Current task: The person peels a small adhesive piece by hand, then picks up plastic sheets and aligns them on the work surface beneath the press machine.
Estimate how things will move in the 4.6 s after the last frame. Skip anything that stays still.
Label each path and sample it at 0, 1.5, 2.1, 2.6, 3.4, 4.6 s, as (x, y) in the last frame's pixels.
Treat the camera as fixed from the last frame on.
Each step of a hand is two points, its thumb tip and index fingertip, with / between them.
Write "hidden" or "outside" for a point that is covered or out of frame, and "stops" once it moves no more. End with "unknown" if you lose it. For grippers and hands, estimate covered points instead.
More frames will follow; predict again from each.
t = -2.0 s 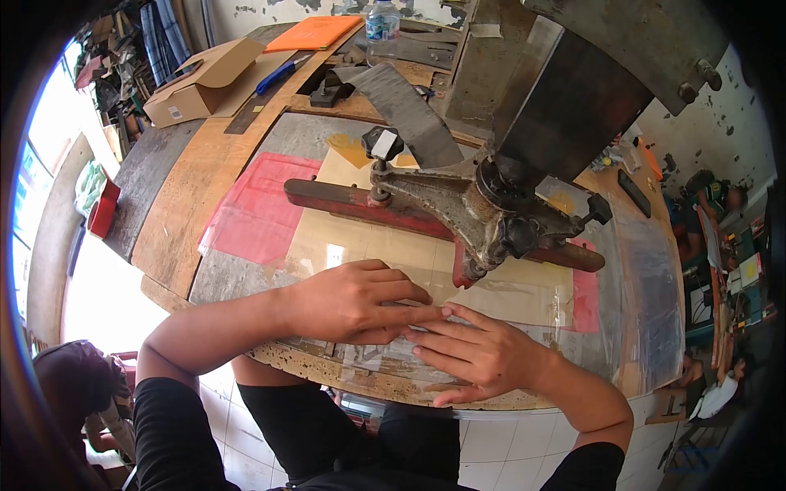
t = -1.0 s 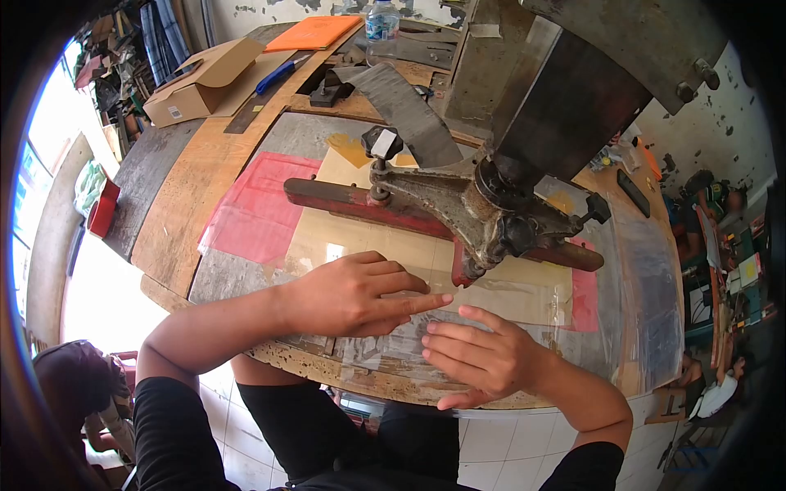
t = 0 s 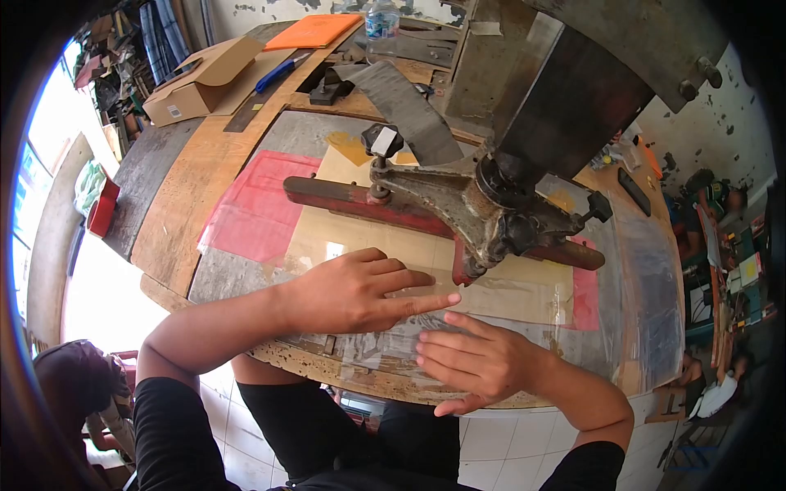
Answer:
clear plastic sheet: (427, 319) (427, 321) (427, 322) (426, 322) (425, 315) (437, 378)
left hand: (392, 321)/(456, 297) (391, 321)/(453, 297) (395, 318)/(450, 298) (392, 321)/(452, 300) (390, 300)/(384, 293) (353, 333)/(323, 309)
right hand: (432, 410)/(429, 360) (436, 419)/(427, 366) (439, 421)/(429, 369) (436, 420)/(428, 368) (432, 396)/(427, 350) (506, 367)/(535, 327)

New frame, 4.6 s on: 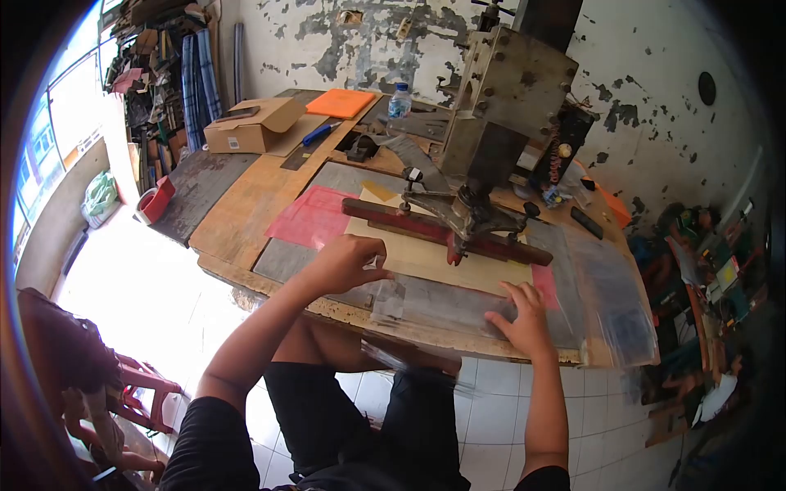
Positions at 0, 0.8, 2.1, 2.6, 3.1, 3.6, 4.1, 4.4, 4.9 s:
clear plastic sheet: (442, 317) (464, 347) (494, 386) (505, 351) (494, 340) (502, 349) (497, 366) (493, 371) (488, 376)
left hand: (390, 281)/(372, 265) (395, 340)/(372, 307) (390, 354)/(383, 387) (422, 313)/(404, 318) (422, 308)/(408, 304) (416, 315)/(402, 317) (409, 316)/(402, 321) (405, 329)/(398, 338) (402, 343)/(435, 348)
right hand: (488, 314)/(502, 284) (567, 379)/(599, 364) (592, 365)/(602, 362) (638, 355)/(642, 334) (617, 352)/(618, 337) (632, 362)/(635, 346) (630, 363)/(632, 349) (621, 357)/(621, 347) (609, 352)/(610, 341)

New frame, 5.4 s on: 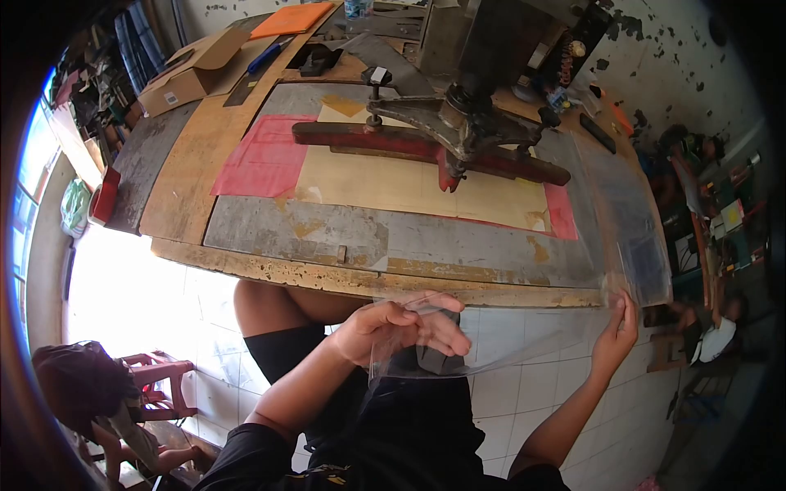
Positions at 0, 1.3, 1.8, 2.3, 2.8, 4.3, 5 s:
clear plastic sheet: (497, 340) (458, 360) (467, 361) (457, 364) (454, 362) (452, 281) (442, 280)
left hand: (408, 312)/(460, 308) (431, 326)/(439, 338) (480, 360)/(488, 350) (477, 348)/(484, 339) (468, 350)/(467, 339) (371, 229)/(368, 185) (373, 226)/(358, 178)
right hand: (622, 299)/(620, 289) (529, 348)/(526, 335) (486, 374)/(506, 320) (473, 357)/(493, 322) (480, 340)/(487, 327) (553, 236)/(548, 238) (544, 236)/(543, 235)

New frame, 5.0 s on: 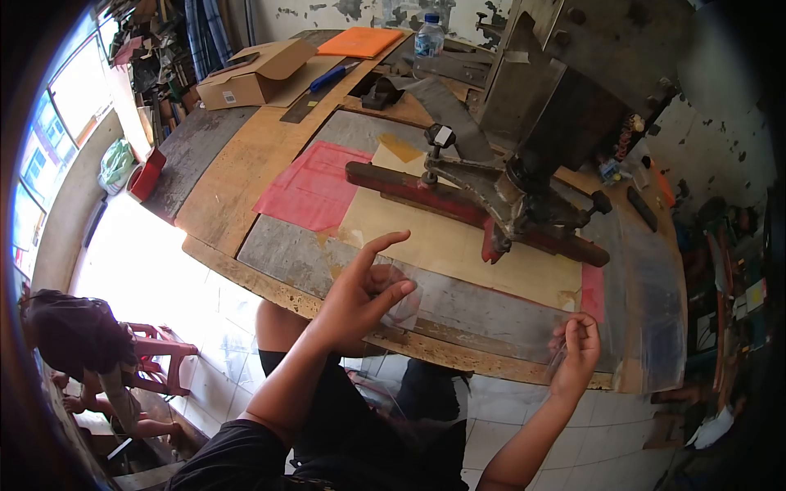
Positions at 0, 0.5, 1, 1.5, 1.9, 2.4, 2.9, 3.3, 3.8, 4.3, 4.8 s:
clear plastic sheet: (464, 350) (464, 355) (464, 357) (474, 354) (477, 358) (477, 364) (480, 365) (480, 365) (480, 366) (474, 363) (473, 361)
left hand: (410, 288)/(404, 236) (410, 297)/(412, 255) (404, 287)/(411, 258) (401, 280)/(403, 251) (400, 279)/(403, 250) (400, 279)/(404, 253) (399, 281)/(404, 252) (400, 280)/(405, 252) (401, 280)/(405, 254) (403, 284)/(406, 250) (403, 281)/(413, 271)
right hand: (571, 320)/(571, 318) (574, 320)/(573, 311) (575, 322)/(574, 311) (574, 334)/(573, 317) (575, 346)/(575, 325) (571, 353)/(577, 351) (579, 341)/(584, 341) (582, 336)/(586, 337) (582, 337)/(590, 338) (584, 332)/(599, 326) (582, 322)/(594, 313)

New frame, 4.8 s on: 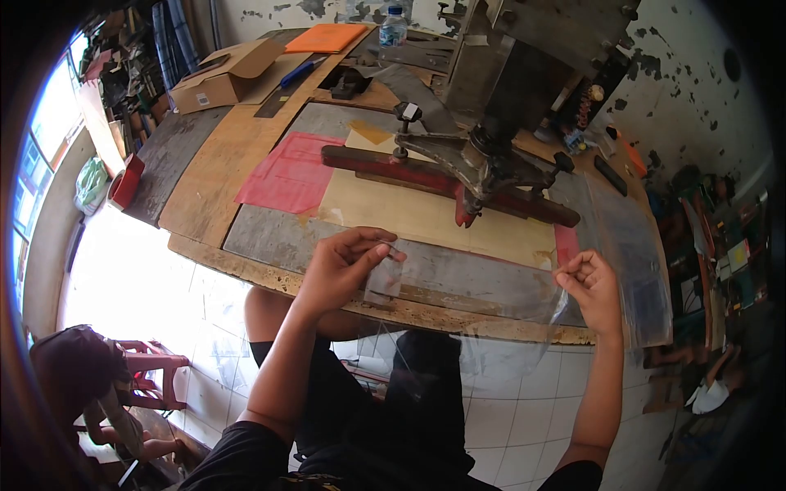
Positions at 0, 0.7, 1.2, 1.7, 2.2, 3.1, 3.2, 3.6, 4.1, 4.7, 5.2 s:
clear plastic sheet: (459, 319) (452, 313) (453, 314) (451, 304) (454, 295) (457, 311) (457, 311) (459, 308) (459, 307) (460, 303) (453, 298)
left hand: (384, 247)/(392, 238) (379, 230)/(380, 222) (382, 231)/(385, 226) (390, 214)/(392, 194) (387, 218)/(390, 211) (398, 260)/(395, 215) (397, 259)/(394, 215) (398, 251)/(397, 208) (398, 249)/(395, 208) (397, 241)/(395, 201) (397, 239)/(393, 200)
right hand: (560, 275)/(570, 266) (541, 251)/(549, 244) (542, 249)/(551, 245) (530, 240)/(536, 236) (531, 244)/(531, 236) (524, 269)/(532, 251) (525, 267)/(533, 249) (526, 259)/(532, 241) (525, 254)/(531, 236) (523, 248)/(529, 233) (523, 247)/(528, 230)

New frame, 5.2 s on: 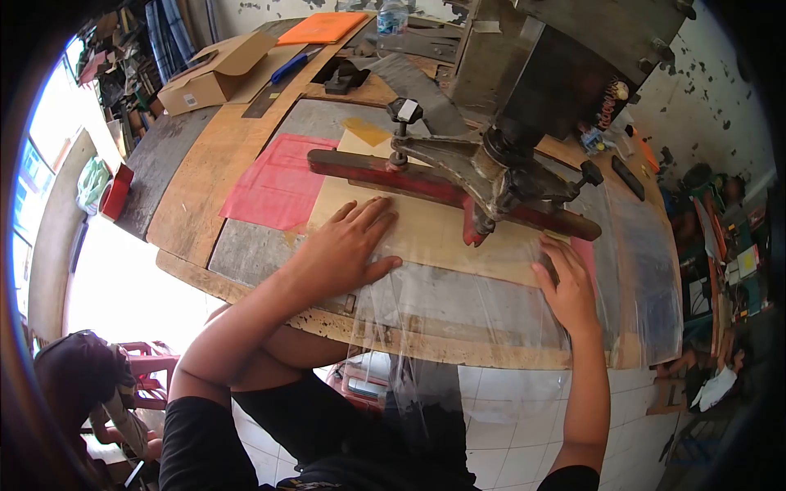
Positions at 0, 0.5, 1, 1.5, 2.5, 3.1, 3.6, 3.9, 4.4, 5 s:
right hand: (537, 267)/(544, 247) (537, 265)/(545, 246) (537, 265)/(545, 246) (539, 266)/(549, 247) (547, 271)/(555, 251) (564, 288)/(569, 270) (603, 312)/(599, 306) (602, 314)/(597, 311) stops

